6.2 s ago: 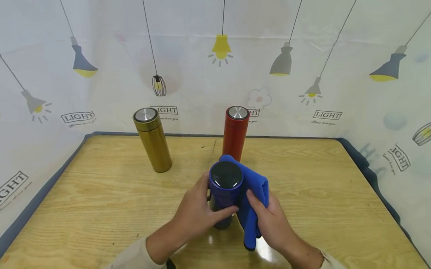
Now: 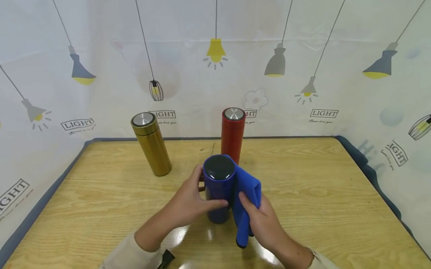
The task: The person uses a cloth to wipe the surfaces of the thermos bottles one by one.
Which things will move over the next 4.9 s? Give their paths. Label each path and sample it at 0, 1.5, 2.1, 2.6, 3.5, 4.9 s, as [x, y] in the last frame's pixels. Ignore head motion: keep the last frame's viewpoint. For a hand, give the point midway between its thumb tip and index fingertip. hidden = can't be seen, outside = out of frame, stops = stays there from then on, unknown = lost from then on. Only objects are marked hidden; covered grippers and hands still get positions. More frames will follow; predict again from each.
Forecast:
blue cleaning cloth: [244, 197] [245, 182] [244, 194] [247, 183] [245, 202] [229, 160]
right hand: [237, 183] [238, 172] [236, 178] [241, 174] [236, 183] [229, 161]

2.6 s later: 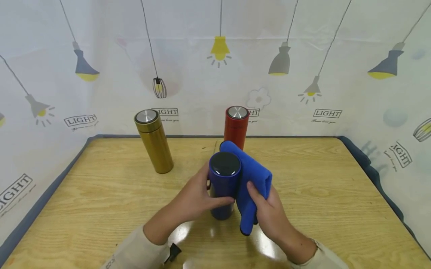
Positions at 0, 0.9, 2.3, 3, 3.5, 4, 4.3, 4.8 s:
blue cleaning cloth: [250, 182] [248, 201] [232, 158] [226, 164] [230, 162] [222, 162] [230, 166] [231, 167]
right hand: [244, 173] [238, 182] [233, 160] [231, 176] [234, 168] [227, 170] [234, 174] [234, 172]

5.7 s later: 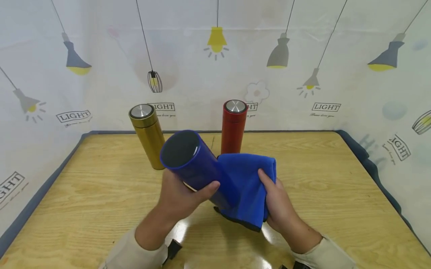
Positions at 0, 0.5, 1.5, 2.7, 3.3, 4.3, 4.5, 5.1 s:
blue cleaning cloth: [248, 187] [240, 200] [242, 200] [257, 194] [263, 196] [267, 196] [271, 192] [274, 190]
blue thermos bottle: [201, 170] [203, 169] [201, 165] [194, 146] [195, 135] [192, 129] stops
left hand: [212, 162] [213, 166] [212, 161] [201, 139] [199, 126] [202, 131] [223, 131] [233, 123]
right hand: [253, 166] [245, 173] [247, 173] [267, 170] [273, 170] [279, 171] [282, 168] [284, 167]

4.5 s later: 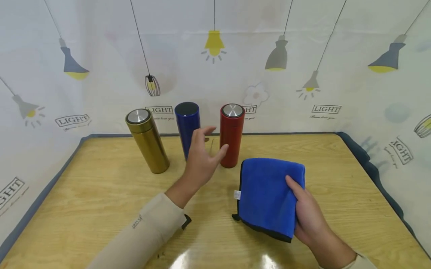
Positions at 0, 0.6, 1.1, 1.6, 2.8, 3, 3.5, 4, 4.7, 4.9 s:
blue cleaning cloth: [269, 197] [272, 195] [271, 193] [261, 189] [247, 199] [247, 198] [251, 177] [246, 200] [247, 187] [246, 200]
red thermos bottle: [231, 136] [231, 136] [226, 145] [220, 174] [224, 188] stops
left hand: [220, 135] [231, 126] [226, 136] [221, 166] [226, 180] stops
right hand: [281, 172] [282, 171] [280, 170] [268, 168] [235, 188] [238, 186] [244, 176] [240, 191] [245, 180] [242, 185]

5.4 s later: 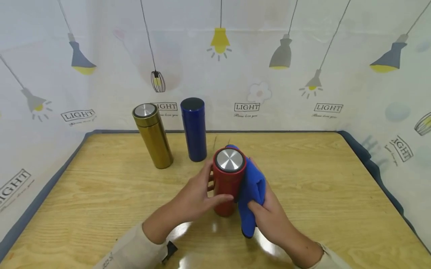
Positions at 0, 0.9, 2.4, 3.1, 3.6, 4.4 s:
blue cleaning cloth: [251, 191] [251, 192] [251, 172] [248, 193] [250, 188] [251, 181]
right hand: [248, 178] [243, 180] [244, 170] [237, 188] [240, 177] [242, 173]

